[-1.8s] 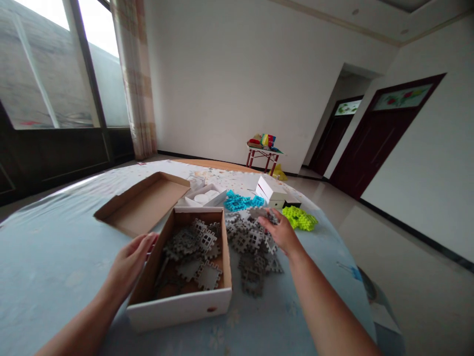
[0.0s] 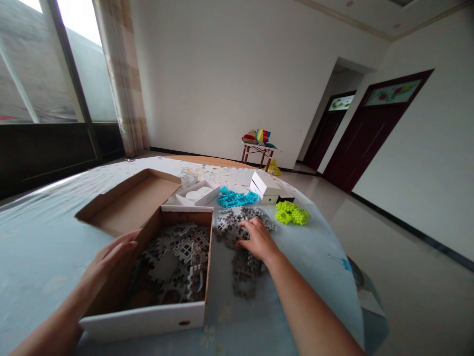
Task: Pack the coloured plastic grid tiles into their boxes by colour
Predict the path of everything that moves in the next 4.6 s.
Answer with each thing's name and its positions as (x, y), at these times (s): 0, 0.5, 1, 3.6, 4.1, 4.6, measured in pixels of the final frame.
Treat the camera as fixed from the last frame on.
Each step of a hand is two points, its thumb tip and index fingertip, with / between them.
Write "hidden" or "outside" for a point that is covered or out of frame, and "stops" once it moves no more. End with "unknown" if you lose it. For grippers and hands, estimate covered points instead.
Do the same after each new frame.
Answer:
bunch of grey grid tiles: (241, 233) (248, 228) (255, 222) hidden hidden hidden
bunch of grey grid tiles: hidden hidden (254, 266) (254, 257) (262, 247) (188, 239)
left hand: (139, 239)/(142, 234) (132, 233)/(137, 241) unknown
right hand: (239, 245)/(238, 227) (247, 229)/(247, 223) (256, 217)/(258, 215) (256, 263)/(254, 241) (259, 245)/(259, 236) (190, 233)/(197, 212)

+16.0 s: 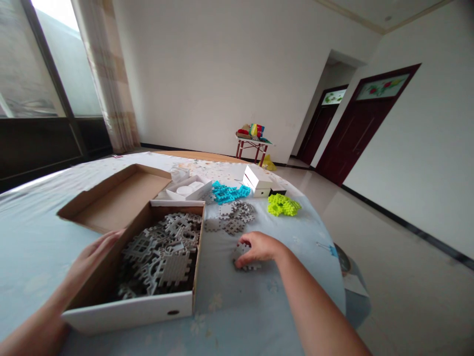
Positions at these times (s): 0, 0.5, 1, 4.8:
bunch of grey grid tiles: (245, 256) (240, 244) (167, 224) hidden
right hand: (237, 268)/(237, 249) (232, 257)/(235, 237) (182, 191)/(181, 188) (226, 253)/(223, 226)

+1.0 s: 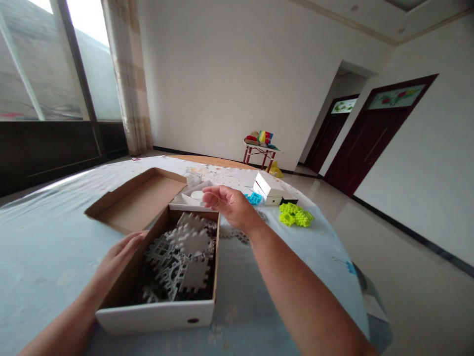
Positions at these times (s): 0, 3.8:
right hand: (207, 196)/(204, 193) (240, 261)/(237, 233)

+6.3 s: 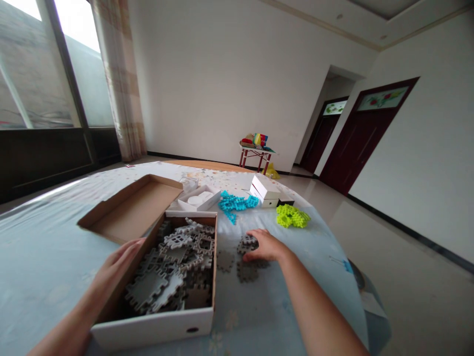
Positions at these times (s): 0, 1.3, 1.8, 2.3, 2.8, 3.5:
bunch of grey grid tiles: (249, 245) (235, 208) (187, 237) (186, 243) hidden hidden
bunch of grey grid tiles: hidden (235, 243) (235, 243) (236, 242) (237, 241) (228, 259)
right hand: (245, 263)/(245, 234) (236, 209)/(234, 201) (196, 236)/(191, 223) (194, 235)/(184, 229) (234, 250)/(230, 236) (226, 276)/(221, 250)

